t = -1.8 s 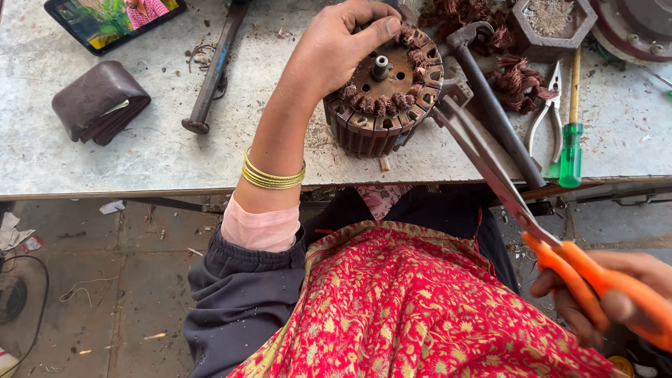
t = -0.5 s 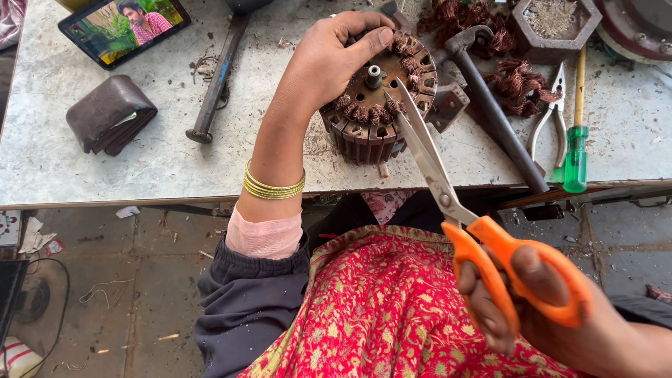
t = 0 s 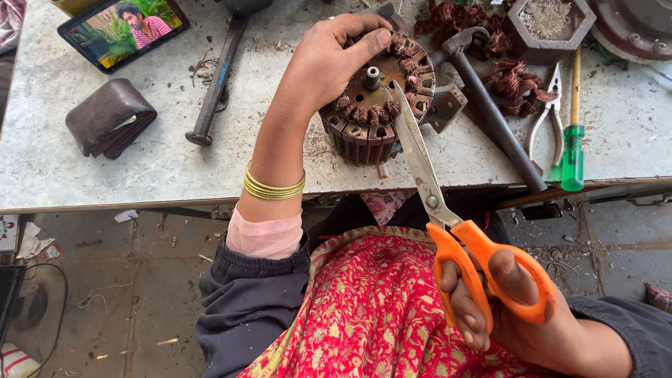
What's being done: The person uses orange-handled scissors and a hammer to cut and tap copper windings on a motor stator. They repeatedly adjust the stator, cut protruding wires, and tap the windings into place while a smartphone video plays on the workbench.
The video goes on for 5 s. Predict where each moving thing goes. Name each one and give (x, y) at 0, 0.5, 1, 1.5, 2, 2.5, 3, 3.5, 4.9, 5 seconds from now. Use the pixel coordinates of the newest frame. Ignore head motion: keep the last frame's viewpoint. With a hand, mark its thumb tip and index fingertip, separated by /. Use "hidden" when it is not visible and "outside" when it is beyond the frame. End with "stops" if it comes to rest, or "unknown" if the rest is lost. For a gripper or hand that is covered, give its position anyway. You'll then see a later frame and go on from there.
orange-handled scissors: (433, 202) (439, 208) (441, 195) (452, 193) (424, 211) (399, 219) (370, 229) (369, 244) (317, 219) (319, 216)
claw hammer: (487, 105) (487, 105) (487, 105) (487, 105) (487, 105) (487, 105) (484, 102) (479, 101) (548, 136) (454, 151)
round motor stator with copper windings: (374, 94) (388, 110) (374, 103) (374, 103) (373, 114) stops
left hand: (385, 38)/(386, 29) (389, 78)/(364, 3) (374, 132)/(330, 42) (380, 123)/(339, 36) (403, 191)/(330, 68) (433, 333)/(460, 344) (372, 321)/(387, 327) (372, 320)/(362, 334) (275, 287)/(269, 290) (275, 285)/(267, 288)
right hand: (515, 251)/(448, 281) (501, 260)/(438, 276) (518, 236)/(454, 264) (518, 230)/(481, 262) (480, 264)/(433, 288) (439, 283)/(405, 257) (482, 160)/(493, 126) (480, 127)/(494, 107) (525, 203)/(542, 130) (484, 189)/(485, 123)

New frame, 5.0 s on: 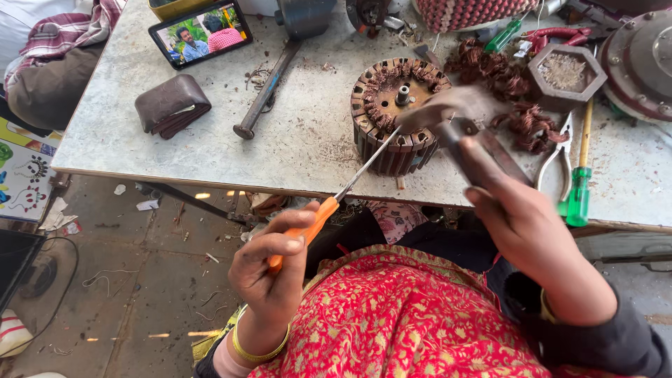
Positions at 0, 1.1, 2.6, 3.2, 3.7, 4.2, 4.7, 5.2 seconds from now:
orange-handled scissors: (345, 190) (340, 188) (327, 176) (364, 199) (368, 203) (364, 198) stops
claw hammer: (467, 163) (639, 140) (471, 134) (471, 138) (462, 136) (527, 158) (574, 188) (455, 171)
left hand: (297, 243)/(292, 242) (286, 235)/(278, 234) (249, 189)/(252, 167) (367, 278)/(382, 251) (378, 301)/(412, 286) (376, 291)/(395, 277) (361, 276)/(383, 265) (350, 259)/(365, 251)
right hand: (489, 194)/(495, 135) (533, 175)/(557, 118) (471, 173)/(477, 120) (470, 175)/(471, 120) (460, 176)/(464, 124) (508, 197)/(542, 156) (528, 212)/(536, 175) (442, 201)/(453, 160)

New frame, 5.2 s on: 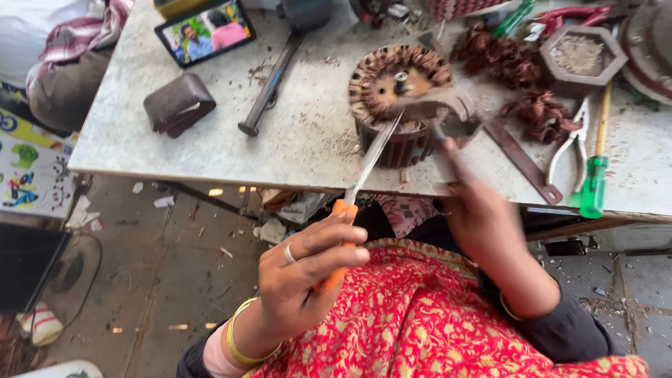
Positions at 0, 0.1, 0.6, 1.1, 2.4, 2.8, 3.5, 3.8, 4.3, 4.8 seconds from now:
orange-handled scissors: (354, 190) (344, 187) (327, 170) (334, 176) (372, 190) (435, 193) (465, 196) (465, 195) (471, 186) (483, 176)
claw hammer: (454, 163) (436, 149) (472, 129) (470, 131) (501, 155) stops
left hand: (344, 254)/(357, 246) (335, 256)/(350, 246) (260, 197)/(244, 172) (272, 212)/(257, 185) (330, 255)/(340, 214) (384, 300)/(379, 225) (413, 150)/(370, 79) (420, 192)/(394, 155) (474, 243)/(482, 212) (408, 158)/(401, 122)
right hand: (443, 194)/(453, 152) (445, 188)/(449, 139) (469, 167)/(480, 116) (467, 167)/(479, 118) (408, 239)/(397, 213) (441, 229)/(421, 215) (491, 237)/(464, 216) (498, 239)/(491, 203) (493, 260)/(509, 221) (500, 239)/(542, 174)

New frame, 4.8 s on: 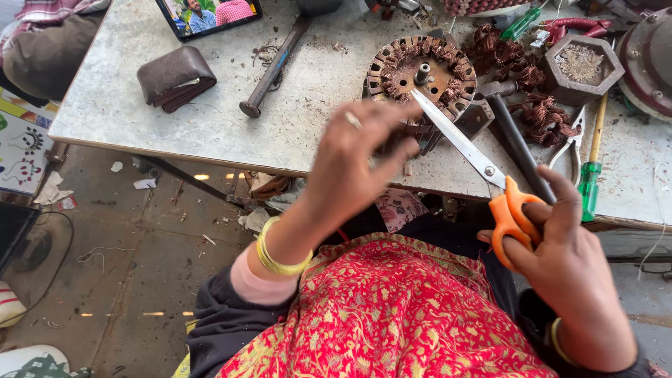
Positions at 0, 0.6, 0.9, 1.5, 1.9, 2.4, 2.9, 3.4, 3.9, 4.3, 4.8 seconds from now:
orange-handled scissors: (489, 171) (543, 201) (531, 189) (511, 174) (491, 164) (518, 177) (517, 187) (511, 182) (499, 189) (523, 209) (552, 183)
left hand: (421, 147)/(419, 109) (421, 110)/(421, 92) (420, 107)/(418, 95) (415, 105)/(416, 93) (416, 108)/(406, 92) (416, 112)/(415, 98) (421, 99)/(418, 92) (426, 95)/(424, 89) (422, 97)/(426, 90) (419, 93)/(426, 88) (424, 116)/(424, 94)
right hand: (501, 234)/(548, 172) (545, 265)/(572, 203) (540, 254)/(555, 191) (527, 243)/(534, 183) (490, 223)/(511, 174) (524, 238)/(539, 186) (528, 254)/(542, 192) (517, 245)/(536, 187) (516, 259)/(520, 199) (539, 277)/(553, 208) (549, 254)/(576, 192)

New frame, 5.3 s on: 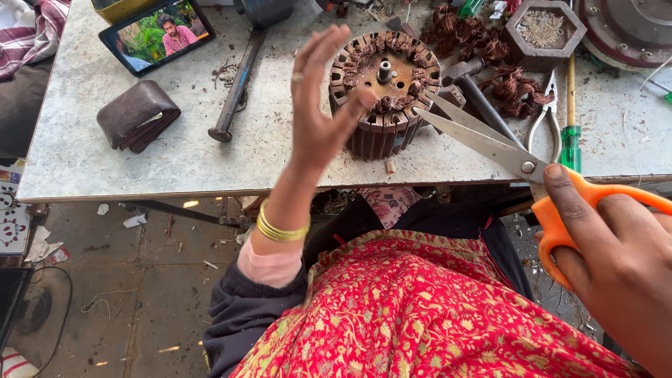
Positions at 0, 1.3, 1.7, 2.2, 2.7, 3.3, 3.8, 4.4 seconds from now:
orange-handled scissors: (528, 167) (500, 166) (520, 205) (520, 182) (513, 177) (494, 185) (507, 175) (507, 164)
left hand: (375, 99)/(350, 36) (348, 52)/(352, 23) (388, 146)/(333, 54) (389, 142)/(338, 53) (391, 140)/(339, 54) (395, 141)/(346, 57) (392, 141)/(342, 54) (380, 141)/(337, 34)
right hand: (547, 244)/(552, 171) (510, 235)/(529, 170) (544, 280)/(545, 207) (545, 261)/(548, 188) (550, 237)/(539, 180) (570, 215)/(526, 215) (548, 253)/(539, 186) (562, 228)/(542, 176)

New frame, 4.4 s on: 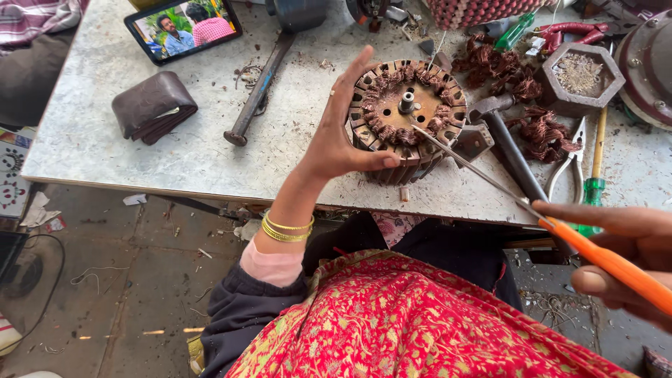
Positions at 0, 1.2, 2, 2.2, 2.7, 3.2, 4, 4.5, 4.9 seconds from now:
orange-handled scissors: (523, 204) (509, 238) (505, 233) (507, 234) (506, 237) (529, 212) (533, 220) (541, 229) (546, 253)
left hand: (398, 172)/(367, 57) (391, 175)/(376, 56) (424, 183)/(378, 74) (406, 183)/(378, 57) (415, 180)/(389, 58) (406, 178)/(385, 54) (410, 171)/(425, 44) (401, 173)/(418, 47) (401, 171)/(410, 49)
right hand: (574, 280)/(558, 220) (607, 257)/(546, 256) (519, 284)/(519, 258) (521, 291)/(528, 253) (509, 296)/(520, 252) (556, 282)/(552, 231) (538, 305)/(555, 226) (552, 327)/(552, 237) (589, 323)/(563, 266)

